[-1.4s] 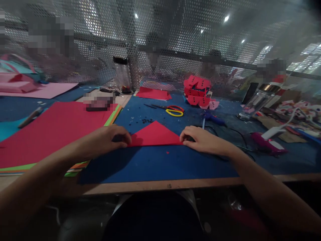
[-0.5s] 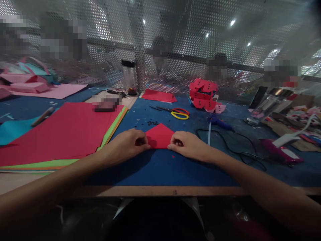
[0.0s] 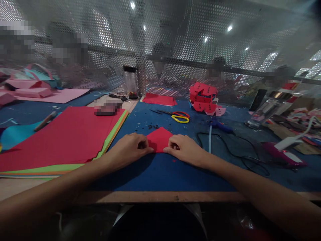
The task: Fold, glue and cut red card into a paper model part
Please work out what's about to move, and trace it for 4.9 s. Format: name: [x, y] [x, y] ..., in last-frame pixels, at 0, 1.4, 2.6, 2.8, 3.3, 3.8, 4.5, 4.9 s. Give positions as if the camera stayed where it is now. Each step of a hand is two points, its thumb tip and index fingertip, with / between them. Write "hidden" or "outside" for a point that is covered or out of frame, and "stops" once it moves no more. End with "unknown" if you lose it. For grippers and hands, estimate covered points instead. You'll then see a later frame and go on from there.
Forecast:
left hand: [154, 147]/[145, 152] [154, 148]/[146, 151] [152, 147]/[154, 149] [153, 148]/[160, 152] [150, 151]/[163, 151] [150, 151]/[163, 152] [155, 150]/[160, 152] [149, 150]/[150, 150]
right hand: [164, 150]/[172, 151] [167, 149]/[175, 151] [177, 148]/[182, 150] [181, 148]/[183, 149] [191, 148]/[187, 148] [202, 150]/[189, 149] [170, 150]/[168, 150] [170, 150]/[168, 150]

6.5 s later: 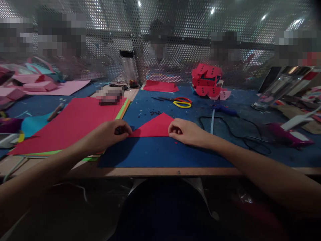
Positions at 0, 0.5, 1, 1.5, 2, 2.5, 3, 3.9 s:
left hand: [130, 133]/[130, 134] [153, 132]/[153, 134] [157, 133]/[156, 134] [153, 133]/[150, 135] [144, 134]/[142, 135] [140, 135]/[138, 135] [136, 135]/[138, 134] [123, 134]/[132, 137]
right hand: [172, 135]/[170, 134] [172, 134]/[170, 134] [164, 134]/[163, 134] [173, 134]/[173, 134] [187, 133]/[186, 135] [196, 133]/[194, 134] [200, 133]/[198, 134] [202, 133]/[198, 134]

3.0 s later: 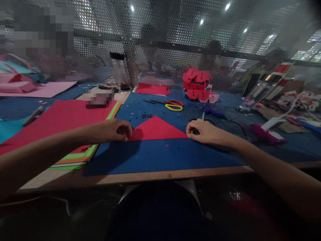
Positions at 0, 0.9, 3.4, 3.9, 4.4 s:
left hand: [127, 139]/[128, 138] [113, 138]/[123, 141] [140, 139]/[144, 140] unknown
right hand: [191, 135]/[190, 136] [193, 135]/[189, 136] [170, 139]/[167, 139] [171, 138]/[166, 139] [169, 140]/[165, 141]

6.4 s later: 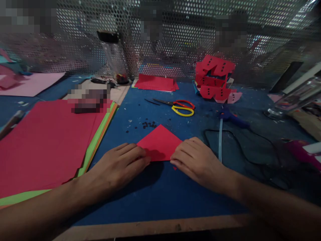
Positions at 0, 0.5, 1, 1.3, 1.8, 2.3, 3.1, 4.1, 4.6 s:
left hand: [143, 163]/[150, 161] [146, 162]/[151, 162] [146, 160]/[146, 161] [145, 159]/[144, 160] [143, 157]/[138, 158] [138, 158]/[133, 157] [130, 157]/[126, 156] [126, 157]/[121, 157] [126, 157]/[125, 156]
right hand: [174, 161]/[174, 161] [174, 162]/[175, 161] [173, 159]/[178, 160] [173, 158]/[181, 160] [174, 157]/[183, 159] [178, 155]/[186, 158] [184, 154]/[192, 157] [194, 153]/[201, 155] [180, 160]/[183, 161]

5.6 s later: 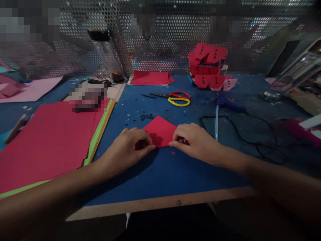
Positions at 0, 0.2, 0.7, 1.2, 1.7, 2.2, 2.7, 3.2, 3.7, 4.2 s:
left hand: [156, 145]/[149, 149] [155, 145]/[152, 145] [152, 143]/[151, 146] [149, 142]/[150, 144] [146, 143]/[140, 144] [136, 145]/[130, 145] [147, 144]/[155, 142] [154, 152]/[160, 149] [152, 150]/[166, 145] [152, 149]/[168, 145]
right hand: [170, 144]/[177, 145] [170, 143]/[177, 144] [171, 142]/[178, 143] [173, 141]/[179, 143] [173, 142]/[179, 143] [173, 142]/[179, 143] [173, 142]/[178, 142] [173, 142]/[179, 143] [182, 139]/[188, 142] [192, 137]/[197, 140]

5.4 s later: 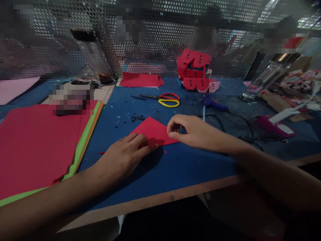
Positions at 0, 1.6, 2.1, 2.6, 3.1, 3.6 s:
left hand: [145, 150]/[159, 145] [116, 160]/[126, 157] [105, 163]/[116, 157] [142, 153]/[149, 151] [142, 148]/[148, 149] [140, 146]/[148, 148]
right hand: [172, 132]/[170, 134] [163, 144]/[162, 144] stops

